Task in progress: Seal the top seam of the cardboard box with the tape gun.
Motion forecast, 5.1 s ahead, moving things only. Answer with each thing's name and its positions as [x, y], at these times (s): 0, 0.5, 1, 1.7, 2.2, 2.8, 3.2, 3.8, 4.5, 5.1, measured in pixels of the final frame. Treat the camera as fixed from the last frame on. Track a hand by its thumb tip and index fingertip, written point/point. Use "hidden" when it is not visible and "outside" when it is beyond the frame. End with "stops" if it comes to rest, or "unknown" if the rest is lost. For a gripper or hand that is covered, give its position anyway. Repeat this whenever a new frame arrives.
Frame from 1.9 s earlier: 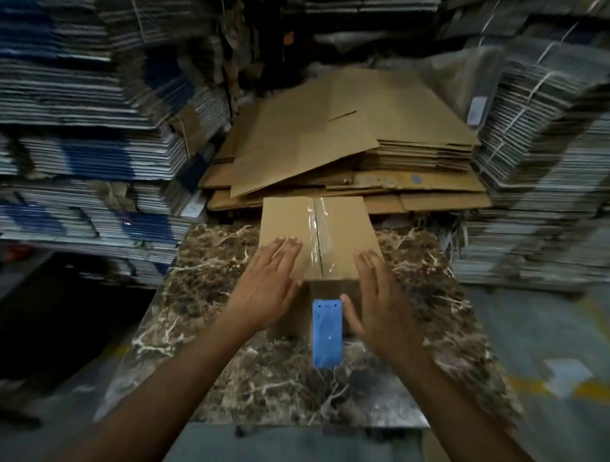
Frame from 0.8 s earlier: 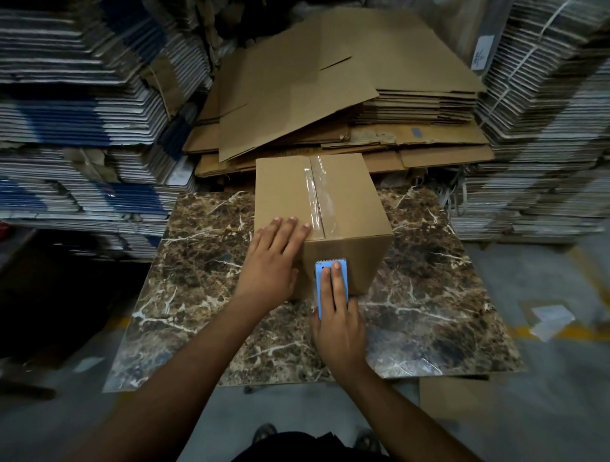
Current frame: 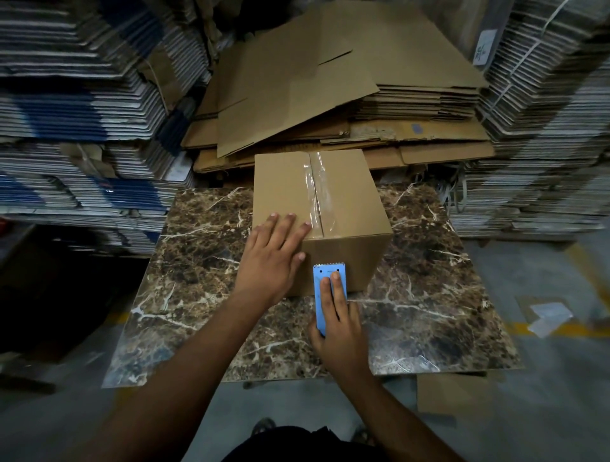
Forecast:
blue tape gun with clear tape roll: [330, 297] [330, 306] [329, 292] [328, 285] [330, 341] [339, 288] [353, 289] [359, 300] [365, 282] [331, 286]
left hand: [301, 252]/[303, 223] [301, 250]/[303, 221] [299, 254]/[304, 221] [318, 253]/[306, 220] [318, 252]/[306, 218] [330, 253]/[307, 221] [323, 268]/[305, 219] [301, 304]/[326, 283] [302, 277]/[320, 257] [289, 250]/[297, 217]
right hand: [316, 322]/[328, 277] [320, 334]/[327, 287] [312, 315]/[325, 269] [315, 306]/[322, 262] [323, 345]/[335, 356] [323, 307]/[335, 281] [339, 302]/[350, 284] [346, 307]/[359, 289] [348, 294]/[367, 255] [347, 293]/[338, 238]

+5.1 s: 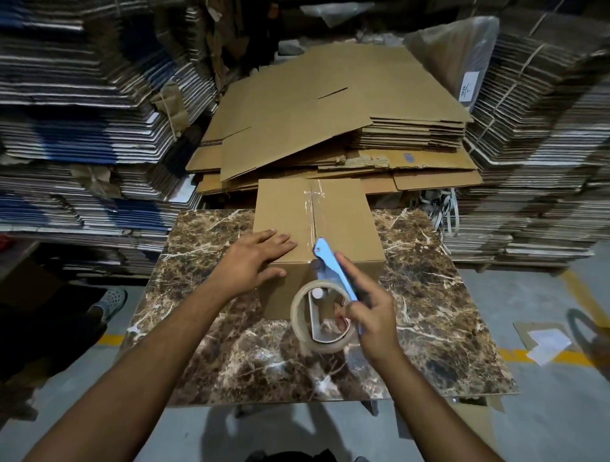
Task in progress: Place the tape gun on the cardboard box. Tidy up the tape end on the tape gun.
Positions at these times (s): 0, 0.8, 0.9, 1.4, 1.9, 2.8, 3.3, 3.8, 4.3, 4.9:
blue tape gun with clear tape roll: [327, 303] [329, 287] [321, 286] [321, 233] [327, 232] [318, 226] [314, 219] stops
left hand: [287, 270]/[295, 238] [296, 243]/[310, 232] [296, 233]/[313, 230] [282, 230]/[288, 226] [279, 236]/[286, 229] [300, 218]/[299, 225] [293, 232]/[297, 237] [287, 236]/[290, 237] [300, 261]/[300, 233] [300, 248]/[303, 242]
right hand: [342, 310]/[334, 258] [343, 272]/[321, 266] [335, 284]/[328, 267] [334, 228]/[329, 213] [334, 225]/[334, 223] [332, 246]/[352, 204] [332, 213]/[339, 187] [319, 216]/[316, 180] [320, 264]/[324, 231] [320, 251]/[322, 243]

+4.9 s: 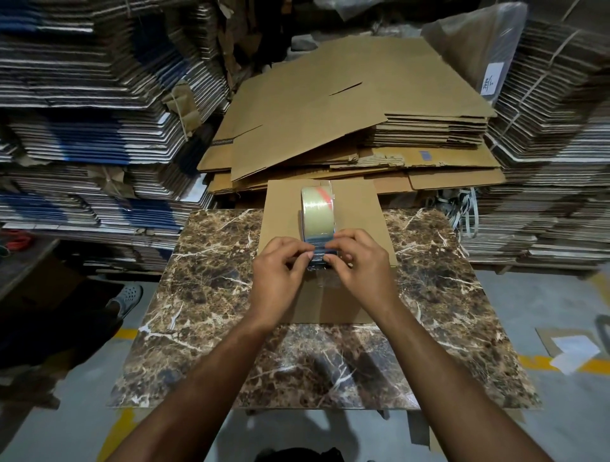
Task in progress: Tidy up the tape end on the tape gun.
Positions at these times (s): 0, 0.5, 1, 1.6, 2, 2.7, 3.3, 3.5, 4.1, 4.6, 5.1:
left hand: [308, 254]/[311, 247] [306, 262]/[310, 255] [311, 267]/[317, 262] [307, 272]/[313, 262] [307, 273]/[308, 254] [309, 272]/[311, 265] [310, 273]/[309, 267] [312, 272]/[310, 268] [315, 274]/[296, 266] [327, 275]/[301, 262] [324, 275]/[305, 265]
right hand: [329, 256]/[331, 248] [333, 261]/[333, 254] [328, 265]/[333, 265] [336, 269]/[336, 249] [336, 268]/[335, 264] [336, 264]/[334, 252] [337, 268]/[335, 269] [334, 267]/[334, 268] [331, 273]/[335, 271] [335, 276]/[347, 268] [327, 273]/[342, 260]

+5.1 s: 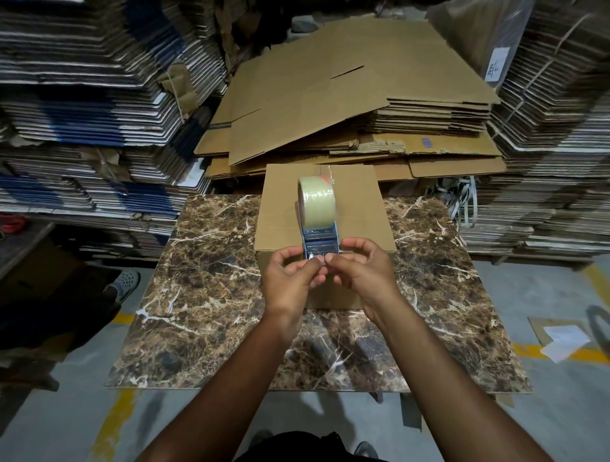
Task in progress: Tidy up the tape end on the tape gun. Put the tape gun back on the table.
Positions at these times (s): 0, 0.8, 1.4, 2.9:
blue tape gun with clear tape roll: [318, 214] [320, 218] [320, 217] [211, 270]
left hand: [323, 259]/[304, 249] [317, 259]/[302, 247] [291, 211]/[302, 225] [210, 286]/[212, 268]
right hand: [325, 257]/[341, 245] [327, 259]/[339, 244] [346, 196]/[339, 213] [216, 292]/[220, 259]

